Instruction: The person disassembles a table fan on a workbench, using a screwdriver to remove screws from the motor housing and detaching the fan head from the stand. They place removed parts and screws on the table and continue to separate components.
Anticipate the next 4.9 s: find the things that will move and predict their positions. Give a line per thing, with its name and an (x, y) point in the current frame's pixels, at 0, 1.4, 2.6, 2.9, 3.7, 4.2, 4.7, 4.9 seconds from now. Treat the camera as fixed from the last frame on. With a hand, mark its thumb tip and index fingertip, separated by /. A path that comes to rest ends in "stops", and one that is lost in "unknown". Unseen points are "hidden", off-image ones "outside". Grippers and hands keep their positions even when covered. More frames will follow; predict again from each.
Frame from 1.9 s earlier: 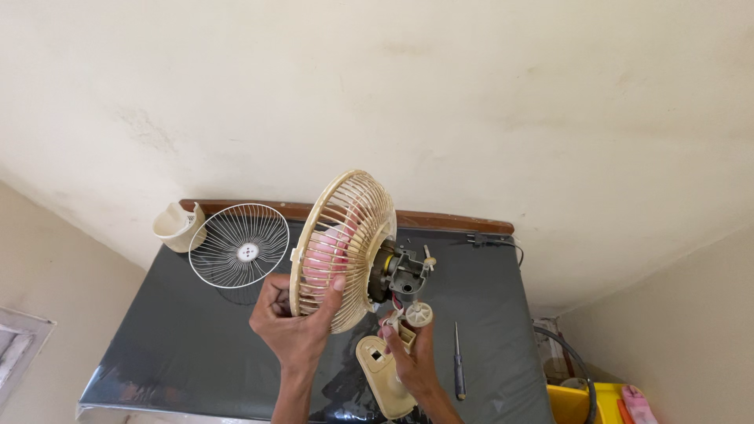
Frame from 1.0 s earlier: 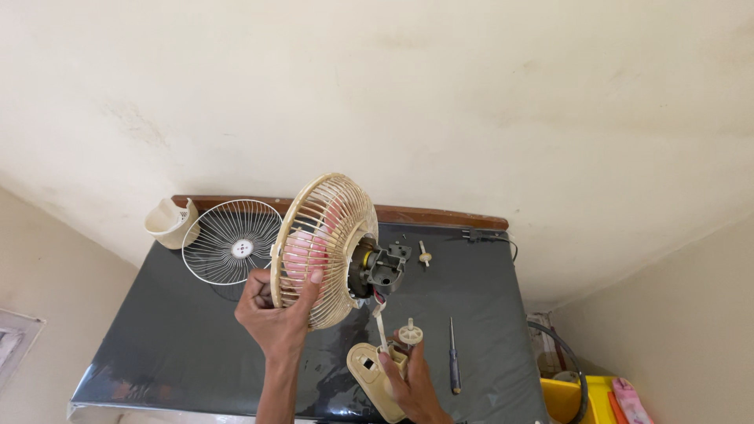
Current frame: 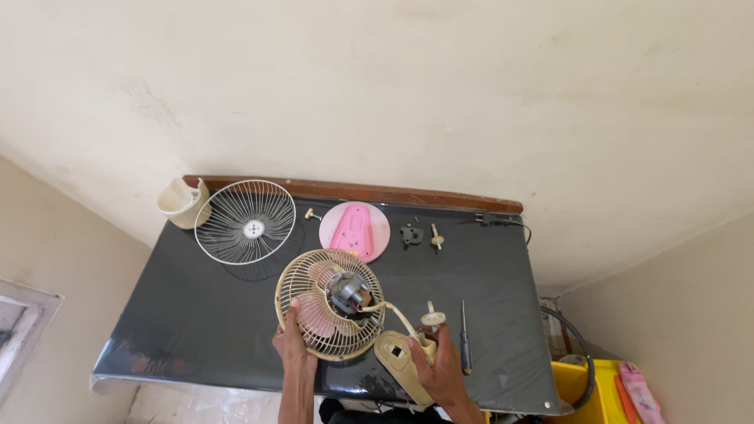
fan head with cream grille, pink blades and motor: (331, 303) (336, 303) (373, 303) (378, 304) (379, 308) stops
cream fan stand: (406, 364) (403, 363) (422, 381) (424, 387) (429, 385) stops
round pink fan base: (355, 232) (355, 232) (355, 232) (355, 232) (355, 232) (355, 232) (377, 221) (372, 225)
white oscillation gear with metal link: (432, 319) (405, 317) (422, 335) (425, 342) (435, 343) (432, 348) stops
left hand: (295, 302)/(298, 301) (300, 315)/(279, 312) (335, 314)/(319, 298) (338, 314)/(325, 296) (339, 322)/(336, 306) (332, 265)/(327, 254) (354, 245)/(339, 226) (349, 245)/(333, 228)
right hand: (412, 339)/(423, 325) (399, 344)/(402, 333) (424, 361)/(432, 349) (431, 368)/(435, 356) (440, 368)/(444, 358) (439, 373)/(443, 363) stops

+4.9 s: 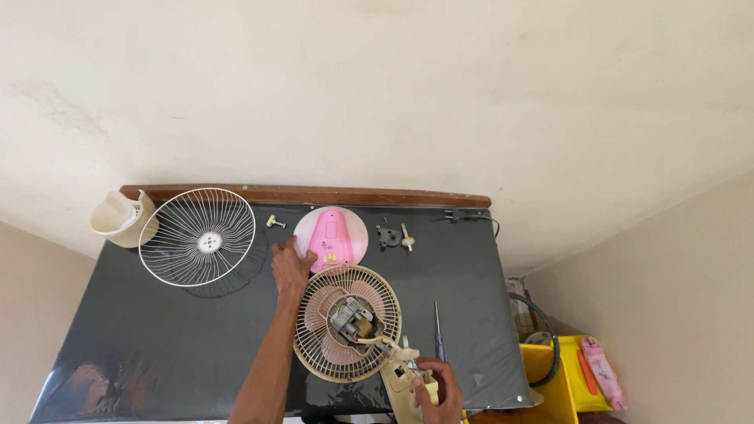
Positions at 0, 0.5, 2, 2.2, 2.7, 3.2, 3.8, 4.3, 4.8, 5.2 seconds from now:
fan head with cream grille, pink blades and motor: (346, 323) (346, 323) (394, 299) (389, 290) stops
cream fan stand: (406, 392) (411, 391) (383, 395) (362, 398) (356, 402) (349, 388) (321, 365) (321, 361) (336, 356) (332, 365)
round pink fan base: (331, 239) (321, 240) (314, 237) stops
blue-handled screwdriver: (438, 338) (438, 338) (438, 338) (438, 338) (438, 338) (438, 338) (438, 338) (438, 338) (444, 333) (450, 324)
white oscillation gear with metal link: (408, 353) (411, 354) (414, 343) (388, 335) (382, 334) (379, 324) (367, 310) (366, 321) (368, 309) (369, 319)
left hand: (312, 252)/(293, 235) (298, 262)/(273, 257) (358, 303)/(360, 290) (351, 397)/(357, 356) outside/(348, 375) (324, 391)/(319, 356) (307, 383)/(310, 354) (310, 371)/(318, 323) (338, 340)/(337, 319) (333, 346)/(339, 325)
right hand: (417, 378)/(421, 365) (421, 379)/(425, 368) (397, 372)/(413, 365) (372, 363)/(391, 358) (372, 366)/(387, 358) (365, 372)/(374, 346) (339, 355)/(365, 340) (341, 363)/(351, 345) (434, 343)/(436, 334) (445, 337)/(452, 328)

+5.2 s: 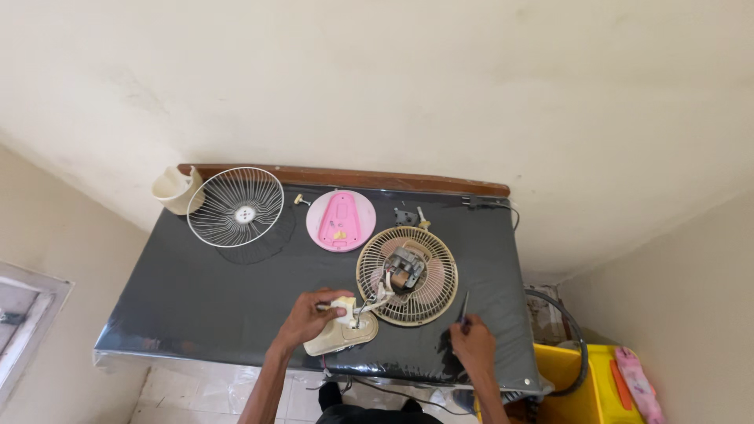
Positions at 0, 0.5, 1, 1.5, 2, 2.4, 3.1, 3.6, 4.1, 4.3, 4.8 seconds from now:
cream fan stand: (342, 330) (319, 311) stops
blue-handled screwdriver: (464, 313) (413, 320) (375, 313) (372, 311) (374, 307) (374, 308) (378, 316) stops
white oscillation gear with metal link: (381, 292) (360, 280) (359, 278) stops
left hand: (344, 313)/(351, 295) (324, 280)/(332, 267) (327, 295)/(336, 273) (325, 305)/(333, 288) stops
right hand: (456, 323)/(465, 316) (418, 332)/(412, 322) (367, 316)/(357, 300) (367, 314)/(355, 299) (371, 309)/(358, 297) (372, 311)/(359, 300) (375, 305)/(363, 309) (373, 309)/(356, 321) (364, 312)/(352, 321) (363, 311)/(354, 315) (362, 313)/(355, 312)

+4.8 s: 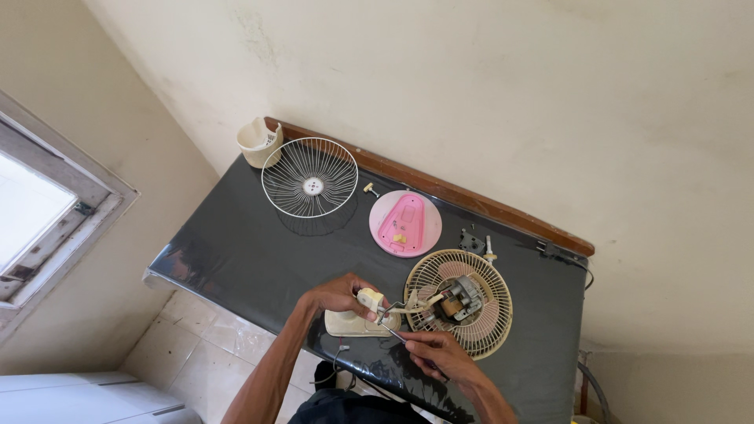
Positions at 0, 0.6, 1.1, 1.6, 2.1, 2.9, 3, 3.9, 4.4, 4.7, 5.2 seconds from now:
right hand: (409, 343)/(399, 336) (418, 336)/(406, 350) (412, 340)/(406, 356) (414, 332)/(409, 348) (424, 335)/(418, 345) (419, 341)/(416, 352) (421, 335)/(415, 354) (420, 341)/(407, 356) (416, 352)/(421, 354) (424, 348)/(419, 353) (428, 340)/(425, 358)

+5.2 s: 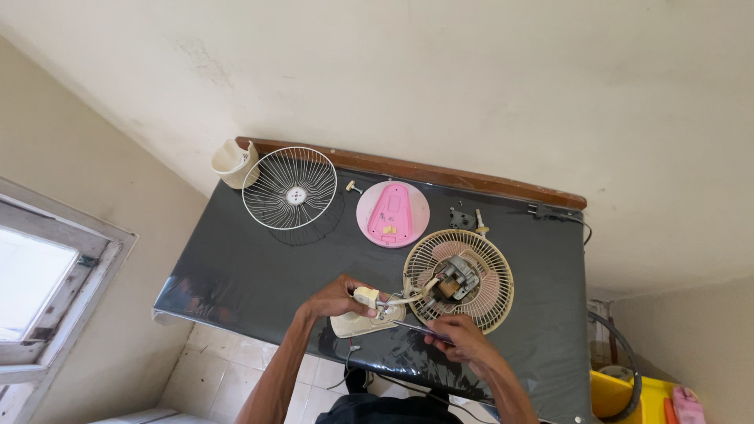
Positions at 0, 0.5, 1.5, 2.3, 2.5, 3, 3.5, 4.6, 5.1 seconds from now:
blue-handled screwdriver: (424, 331) (419, 334) (417, 341) (418, 343) (419, 343) (421, 342) (423, 342) (428, 352) (421, 354)
right hand: (430, 322)/(431, 340) (425, 327)/(427, 340) (422, 333)/(430, 335) (423, 329)/(425, 341) (419, 337)/(429, 337) (427, 333)/(428, 337) (437, 324)/(429, 335) (436, 349)/(440, 349) (428, 356)/(434, 342)

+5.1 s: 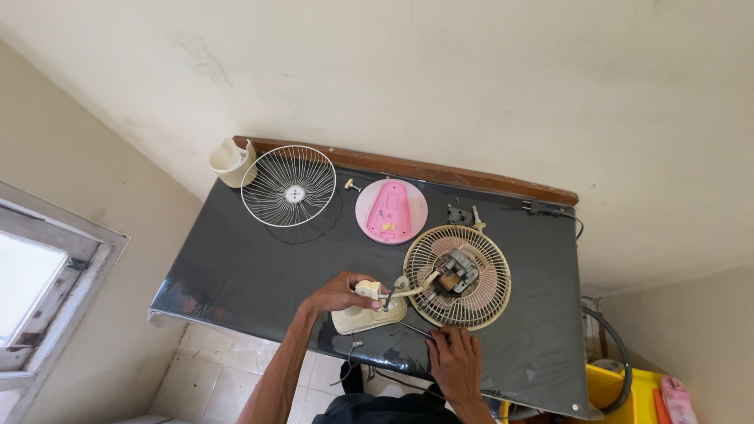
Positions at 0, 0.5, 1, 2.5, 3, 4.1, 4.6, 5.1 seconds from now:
white oscillation gear with metal link: (401, 284) (400, 284) (401, 283) (410, 271) (516, 244) (502, 216) stops
right hand: (428, 344)/(433, 331) (432, 344)/(433, 331) (400, 311)/(395, 313) (430, 298)/(429, 294) (515, 268)/(519, 264) (504, 237)/(509, 234) (507, 241)/(509, 234) (512, 248)/(513, 238)

